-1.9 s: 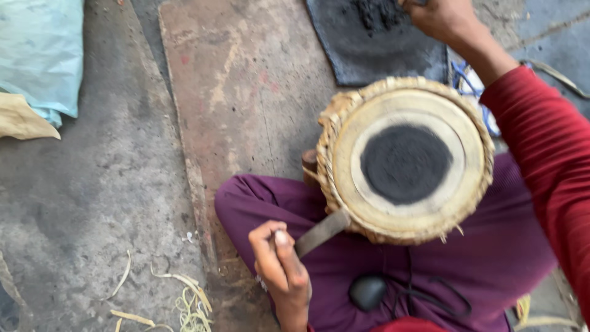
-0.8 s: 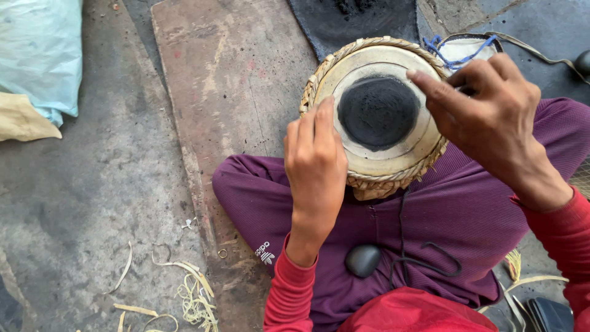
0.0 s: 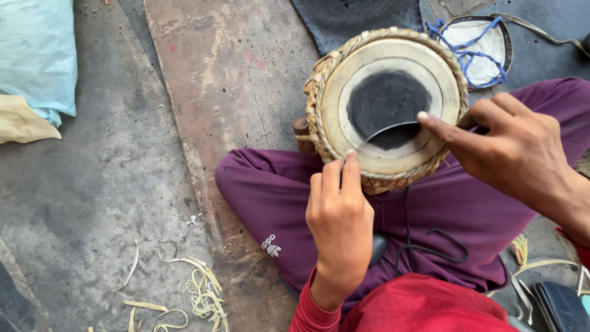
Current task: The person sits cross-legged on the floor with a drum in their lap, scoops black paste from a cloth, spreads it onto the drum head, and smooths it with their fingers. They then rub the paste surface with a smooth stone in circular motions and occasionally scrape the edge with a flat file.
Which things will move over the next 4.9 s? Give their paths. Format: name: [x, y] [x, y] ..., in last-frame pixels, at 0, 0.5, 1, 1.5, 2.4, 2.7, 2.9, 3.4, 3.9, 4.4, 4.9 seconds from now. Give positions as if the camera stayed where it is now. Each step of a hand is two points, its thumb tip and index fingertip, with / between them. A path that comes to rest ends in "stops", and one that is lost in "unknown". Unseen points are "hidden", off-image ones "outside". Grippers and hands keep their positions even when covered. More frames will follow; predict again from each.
flat metal scraper blade: [389, 127] [358, 20] [417, 152] [396, 105] [440, 166] [393, 113] [394, 112] [474, 141] [530, 101] [532, 102] [542, 86]
left hand: [350, 186]/[353, 154] [320, 74]/[325, 33] [362, 212]/[376, 176] [366, 179]/[361, 132] [404, 241]/[406, 191] [384, 198]/[367, 139] [409, 198]/[379, 146] [448, 230]/[442, 173] [530, 220]/[494, 153] [530, 215]/[481, 178] [543, 203]/[521, 169]
right hand: [456, 128]/[420, 110] [412, 30]/[388, 17] [484, 153]/[449, 130] [481, 92]/[431, 92] [501, 133]/[454, 134] [477, 89]/[433, 104] [475, 89]/[431, 100] [534, 98]/[495, 102] [527, 186]/[512, 156] [528, 161]/[519, 161] [534, 118]/[529, 119]

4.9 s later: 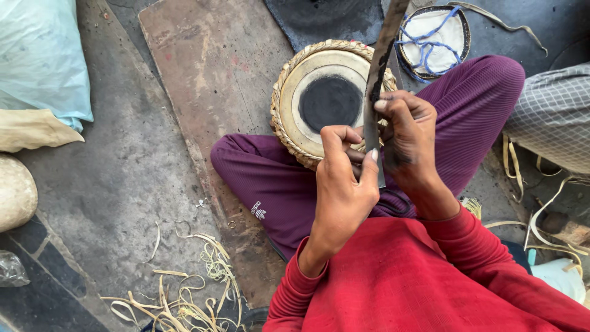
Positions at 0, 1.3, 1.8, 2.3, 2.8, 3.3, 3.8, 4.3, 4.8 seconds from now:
flat metal scraper blade: [374, 88] [276, 115] [210, 154] [215, 149] [215, 150] [217, 59] hidden hidden hidden
dark square cloth: [324, 15] [324, 15] [324, 15] outside outside [309, 34] stops
left hand: [372, 154]/[355, 136] [293, 156]/[271, 143] [234, 167]/[218, 170] [239, 161]/[222, 164] [239, 163]/[222, 165] [240, 104]/[227, 93] [272, 42]/[274, 30] stops
right hand: [385, 104]/[382, 105] outside unknown

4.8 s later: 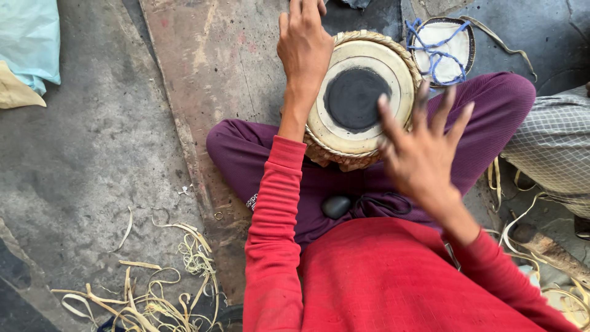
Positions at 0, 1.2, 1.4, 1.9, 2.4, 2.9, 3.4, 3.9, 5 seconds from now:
flat metal scraper blade: hidden hidden hidden [325, 7] [315, 13] [305, 8] [307, 8] stops
left hand: [313, 21]/[317, 10] [311, 22]/[309, 20] [310, 24]/[313, 16] [310, 26]/[311, 15] [305, 28]/[301, 15] [302, 27]/[289, 3] [302, 28]/[292, 10] stops
right hand: [373, 131]/[371, 95] [352, 121]/[340, 95] [373, 123]/[371, 91] [375, 122]/[375, 89] [366, 122]/[364, 89] [368, 118]/[365, 87] [371, 134]/[367, 104] [365, 142]/[360, 113] [368, 123]/[368, 90]

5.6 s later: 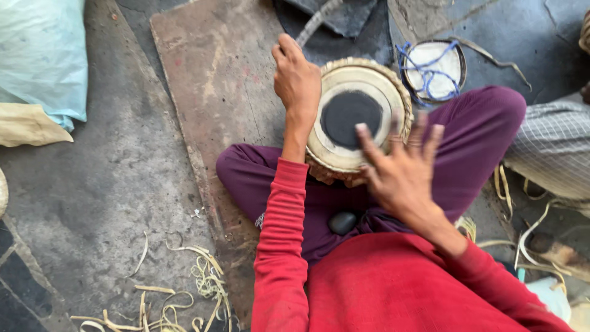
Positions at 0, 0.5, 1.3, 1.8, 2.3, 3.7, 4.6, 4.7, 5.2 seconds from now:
tabla drum with black center: [352, 120] [352, 120] [352, 120] [352, 120] [352, 120] [352, 120] [352, 120] [352, 120] [321, 106]
flat metal scraper blade: [315, 22] [305, 34] [304, 36] [302, 39] [305, 38] [304, 37] [255, 93] [255, 94] [239, 89]
left hand: [298, 54]/[290, 48] [298, 56]/[289, 47] [296, 54]/[290, 49] [296, 52]/[289, 46] [297, 54]/[290, 49] [296, 55]/[292, 51] [261, 109]/[247, 102] [262, 115]/[248, 109] [314, 151]/[277, 119]
right hand: [357, 150]/[355, 116] [350, 153]/[347, 119] [364, 123]/[357, 98] [366, 132]/[360, 103] [368, 135]/[361, 105] [346, 146]/[336, 120] [422, 141]/[426, 137] [434, 135]/[427, 137] [356, 117]/[361, 85]

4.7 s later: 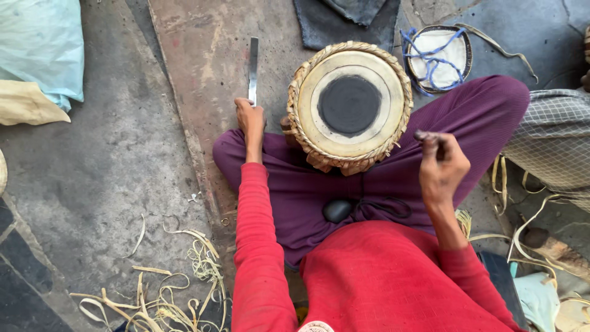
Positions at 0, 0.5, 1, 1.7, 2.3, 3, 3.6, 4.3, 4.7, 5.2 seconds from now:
tabla drum with black center: [349, 106] [313, 90] [275, 103] [300, 99] [317, 103] [354, 98] [345, 96] [354, 74] [354, 71] [354, 69]
left hand: [259, 100]/[245, 92] [307, 136]/[270, 102] [243, 144]/[207, 112] [317, 56]/[295, 10] [317, 55]/[297, 12] [374, 70]/[372, 27] [294, 114]/[282, 91] [311, 86]/[301, 83] [309, 89]/[304, 88] [304, 101]/[297, 98]
right hand: [432, 124]/[425, 126] [352, 103]/[358, 70] [316, 90]/[317, 63] [365, 53]/[363, 60] [388, 49]/[384, 54] [426, 71]/[424, 67] [349, 84]/[346, 51] [321, 58]/[317, 34] [318, 43]/[309, 17] [302, 78]/[287, 53]

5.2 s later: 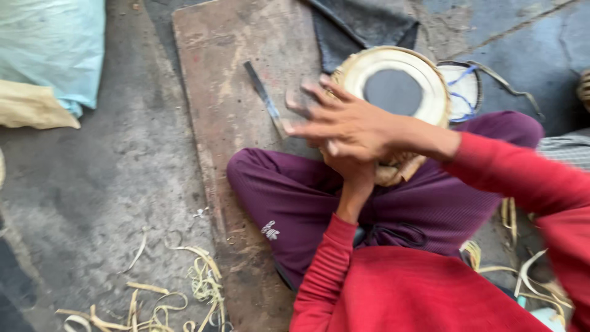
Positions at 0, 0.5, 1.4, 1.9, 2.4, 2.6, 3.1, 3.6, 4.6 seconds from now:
tabla drum with black center: [391, 105] [387, 115] [379, 135] [380, 133] [347, 127] [333, 121] [365, 141] [375, 137] [381, 137]
left hand: [339, 134]/[330, 129] [339, 130]/[329, 127] [303, 125]/[299, 126] [450, 137]/[456, 104] [402, 103]/[408, 66] [404, 141]/[421, 105] [407, 135]/[418, 94] [445, 207]/[481, 169] [411, 208]/[417, 170]

